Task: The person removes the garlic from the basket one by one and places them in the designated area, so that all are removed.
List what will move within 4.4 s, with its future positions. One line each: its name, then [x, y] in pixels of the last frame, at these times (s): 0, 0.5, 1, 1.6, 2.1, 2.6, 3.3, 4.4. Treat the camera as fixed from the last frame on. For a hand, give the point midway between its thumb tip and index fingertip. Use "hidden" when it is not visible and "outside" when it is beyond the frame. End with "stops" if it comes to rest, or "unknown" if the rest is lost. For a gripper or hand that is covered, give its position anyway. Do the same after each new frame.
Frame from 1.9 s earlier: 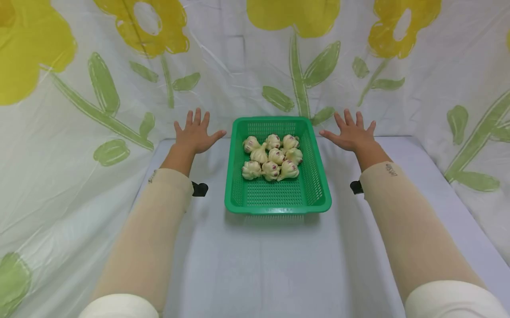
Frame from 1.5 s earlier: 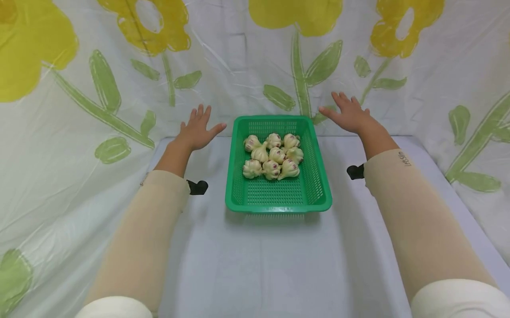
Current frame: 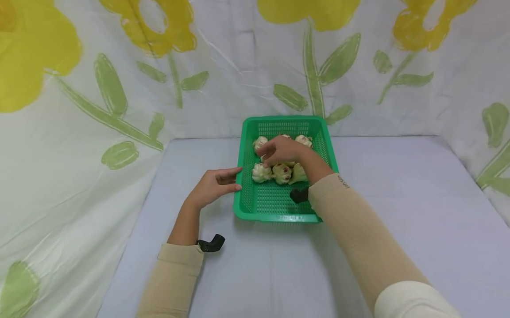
garlic bulb: [261, 173] [261, 173] [260, 173] [258, 174] [258, 173] [258, 165] [261, 150] [270, 132]
right hand: [257, 160] [259, 164] [258, 168] [255, 172] [255, 170] [255, 161] [258, 149] [266, 126]

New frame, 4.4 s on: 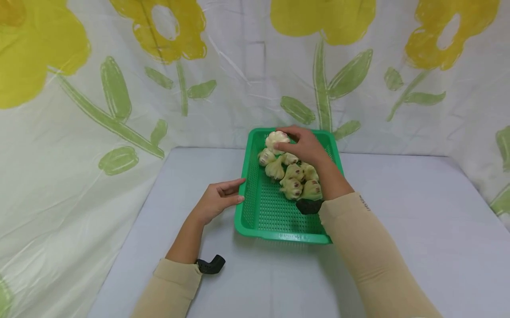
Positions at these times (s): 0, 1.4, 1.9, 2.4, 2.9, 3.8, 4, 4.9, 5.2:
garlic bulb: [277, 142] [361, 142] [365, 158] [362, 167] [362, 167] [360, 166] stops
right hand: [273, 137] [359, 134] [363, 153] [361, 160] [362, 160] [361, 160] [362, 158] [308, 117] [279, 124]

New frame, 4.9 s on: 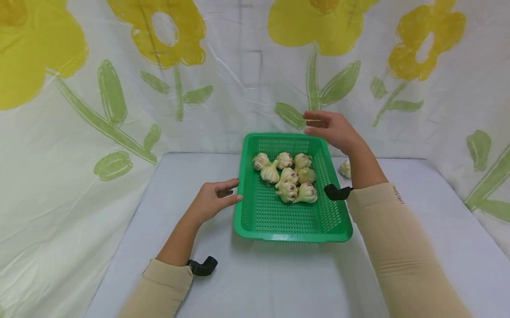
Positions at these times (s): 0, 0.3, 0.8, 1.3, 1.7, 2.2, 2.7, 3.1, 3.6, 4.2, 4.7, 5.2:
garlic bulb: [270, 174] [270, 174] [270, 174] [270, 174] [267, 177] [264, 182] [264, 178] [265, 179] [265, 180] [264, 180] [263, 170] [263, 161]
right hand: [302, 122] [274, 129] [261, 152] [262, 166] [261, 170] [252, 170] [257, 175] [260, 178] [261, 178] [260, 179] [258, 171] [257, 161]

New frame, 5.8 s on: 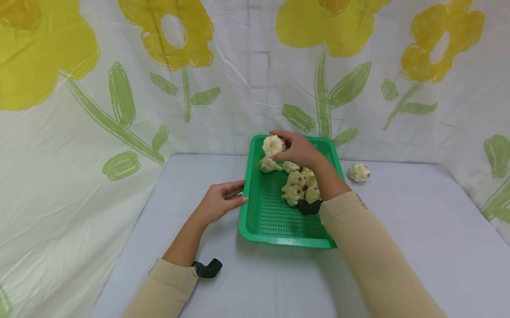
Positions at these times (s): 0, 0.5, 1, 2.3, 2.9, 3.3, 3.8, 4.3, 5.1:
garlic bulb: [273, 146] [306, 133] [357, 132] [385, 171] [381, 175] stops
right hand: [267, 144] [300, 131] [351, 129] [382, 169] [376, 172] stops

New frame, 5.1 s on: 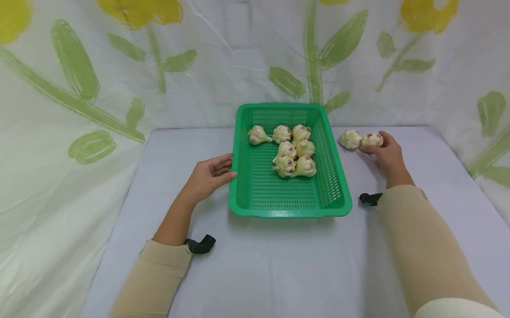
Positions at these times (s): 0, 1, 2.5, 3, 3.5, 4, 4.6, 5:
right hand: [367, 138] [369, 129] [283, 145] [283, 148] [278, 150] [274, 149] [274, 152] [275, 153]

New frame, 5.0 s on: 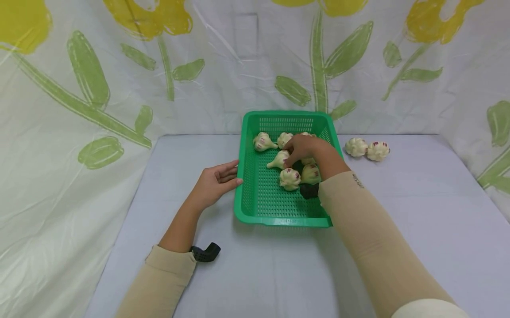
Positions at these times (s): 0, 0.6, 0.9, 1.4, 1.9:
garlic bulb: [282, 160] [276, 153] [274, 147] [277, 136] hidden
right hand: [279, 160] [274, 153] [271, 145] [273, 134] unknown

